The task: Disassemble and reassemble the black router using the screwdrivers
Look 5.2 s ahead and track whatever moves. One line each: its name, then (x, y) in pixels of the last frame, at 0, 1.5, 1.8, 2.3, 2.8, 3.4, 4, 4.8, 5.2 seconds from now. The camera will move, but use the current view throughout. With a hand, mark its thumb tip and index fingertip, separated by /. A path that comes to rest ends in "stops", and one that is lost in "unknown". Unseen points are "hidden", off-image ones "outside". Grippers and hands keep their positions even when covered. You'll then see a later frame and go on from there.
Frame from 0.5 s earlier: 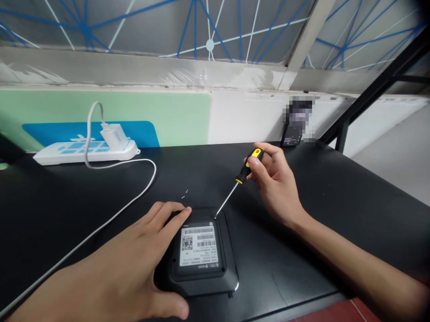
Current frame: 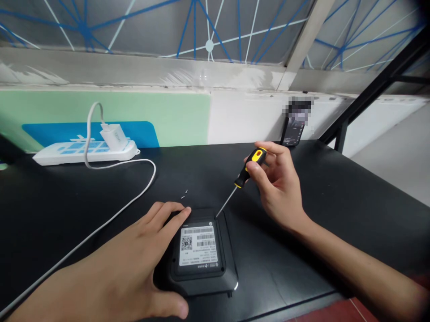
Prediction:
yellow and black screwdriver: (243, 176) (250, 178) (250, 171) (224, 178) (223, 178) (250, 166) (242, 181) (236, 193) (236, 194)
black router: (201, 250) (200, 251) (200, 252) (201, 252) (201, 252) (203, 244) (202, 240) stops
small screw: (186, 191) (186, 191) (186, 191) (186, 191) (187, 194) (211, 198) (223, 235) (224, 256) hidden
left hand: (173, 305)/(188, 212) (172, 300)/(189, 211) (166, 315)/(186, 212) (165, 304)/(186, 213) (167, 304)/(186, 212) (175, 293)/(186, 207) (179, 291)/(187, 206) stops
right hand: (247, 163)/(255, 148) (255, 166)/(268, 145) (258, 163)/(279, 148) (230, 179)/(251, 167) (229, 178)/(248, 167) (259, 152)/(270, 143) (245, 162)/(245, 152) (236, 170)/(235, 162) (236, 173)/(235, 162)

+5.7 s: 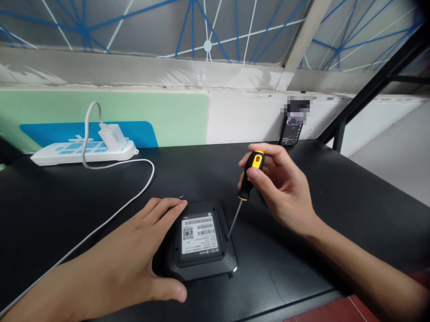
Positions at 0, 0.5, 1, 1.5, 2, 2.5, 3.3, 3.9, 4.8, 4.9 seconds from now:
yellow and black screwdriver: (245, 188) (244, 174) (218, 179) (216, 180) (224, 175) (226, 183) (216, 195) (214, 198) (222, 193) (223, 192)
small screw: (181, 197) (181, 197) (181, 197) (182, 198) (184, 194) (191, 226) (181, 244) (180, 247) hidden hidden
left hand: (177, 286)/(187, 205) (180, 288)/(179, 207) (182, 289)/(182, 207) (180, 288)/(182, 206) (181, 287)/(180, 209) (185, 282)/(179, 206) stops
right hand: (248, 170)/(250, 151) (252, 157)/(263, 146) (225, 176)/(242, 165) (222, 178)/(238, 167) (232, 170)/(249, 159) (237, 166)/(241, 156) (225, 179)/(230, 166) (221, 185)/(228, 168) (231, 185)/(241, 166) (231, 182)/(241, 163)

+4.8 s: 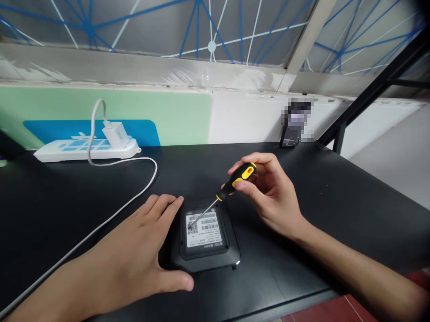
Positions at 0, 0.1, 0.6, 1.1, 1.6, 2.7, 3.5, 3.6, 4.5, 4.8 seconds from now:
yellow and black screwdriver: (226, 191) (226, 190) (260, 174) (252, 180) (262, 166) (243, 166) stops
black router: (205, 234) (205, 234) (204, 233) (206, 232) (211, 225) stops
left hand: (189, 276)/(182, 201) (189, 276)/(182, 202) (190, 276)/(182, 200) (191, 275)/(186, 198) (195, 267)/(203, 196) (199, 280)/(203, 198) (195, 275)/(203, 197) stops
right hand: (234, 183)/(245, 164) (235, 180)/(245, 162) (258, 148)/(254, 139) (235, 171)/(231, 157) (264, 144)/(262, 134) (249, 148)/(258, 134) (250, 152)/(251, 130) (245, 154)/(249, 136) (252, 157)/(252, 133) (252, 157)/(257, 124)

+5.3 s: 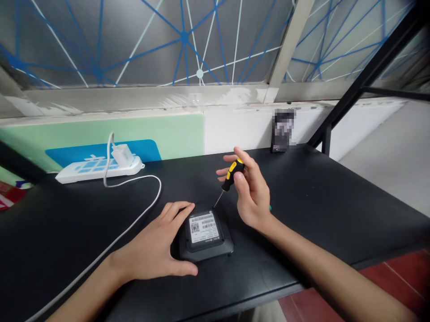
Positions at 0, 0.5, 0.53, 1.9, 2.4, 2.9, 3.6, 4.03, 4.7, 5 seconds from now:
yellow and black screwdriver: (227, 183) (228, 188) (228, 187) (230, 181) (233, 183) (227, 193) (228, 198) (229, 197) (230, 197) (228, 194)
black router: (205, 232) (205, 231) (205, 231) (205, 232) (201, 224) stops
left hand: (193, 270)/(196, 206) (194, 270)/(197, 206) (194, 270)/(197, 206) (194, 270)/(198, 206) (190, 252)/(193, 201) stops
right hand: (237, 175)/(236, 149) (227, 179)/(231, 162) (230, 178)/(232, 160) (234, 169)/(234, 149) (234, 167)/(239, 149) (225, 178)/(228, 158) (228, 183)/(229, 165) (226, 183)/(229, 163) (224, 182)/(230, 165) (238, 177)/(231, 157)

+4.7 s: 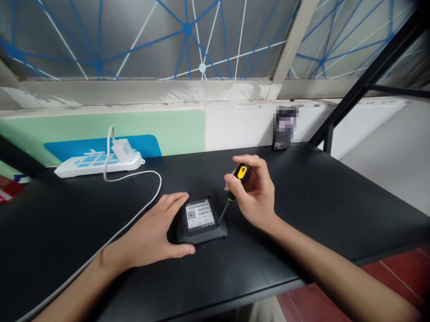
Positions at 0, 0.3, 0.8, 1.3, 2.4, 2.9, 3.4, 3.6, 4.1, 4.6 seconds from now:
yellow and black screwdriver: (232, 192) (231, 189) (231, 190) (232, 190) (234, 184) (215, 191) (210, 196) (209, 195) (213, 198) (213, 198)
black router: (201, 218) (201, 218) (201, 218) (201, 218) (201, 219) (207, 222) stops
left hand: (190, 246)/(191, 196) (190, 245)/(191, 197) (190, 246)/(192, 197) (190, 246)/(192, 196) (189, 249)/(190, 196) (196, 257)/(195, 199) stops
right hand: (226, 177)/(233, 160) (241, 172)/(234, 151) (239, 173)/(234, 153) (236, 174)/(233, 157) (239, 171)/(255, 138) (220, 181)/(230, 156) (211, 189)/(220, 165) (220, 187)/(218, 162) (216, 191)/(218, 170) (216, 189)/(217, 164)

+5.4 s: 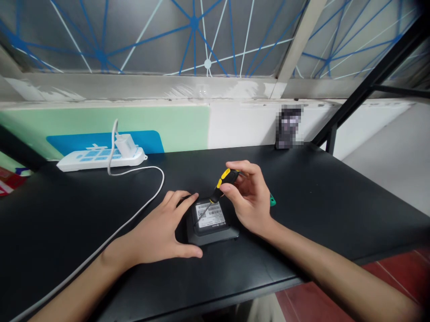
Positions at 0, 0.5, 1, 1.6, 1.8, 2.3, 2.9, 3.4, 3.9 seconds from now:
yellow and black screwdriver: (218, 192) (217, 193) (218, 192) (218, 189) (234, 172) (240, 168) stops
right hand: (221, 185)/(226, 166) (228, 183)/(224, 162) (228, 183)/(224, 159) (221, 184)/(230, 150) (238, 162)/(254, 139) (241, 157)/(252, 140) (237, 162)/(248, 143) (247, 160)/(252, 145) (251, 157)/(253, 145)

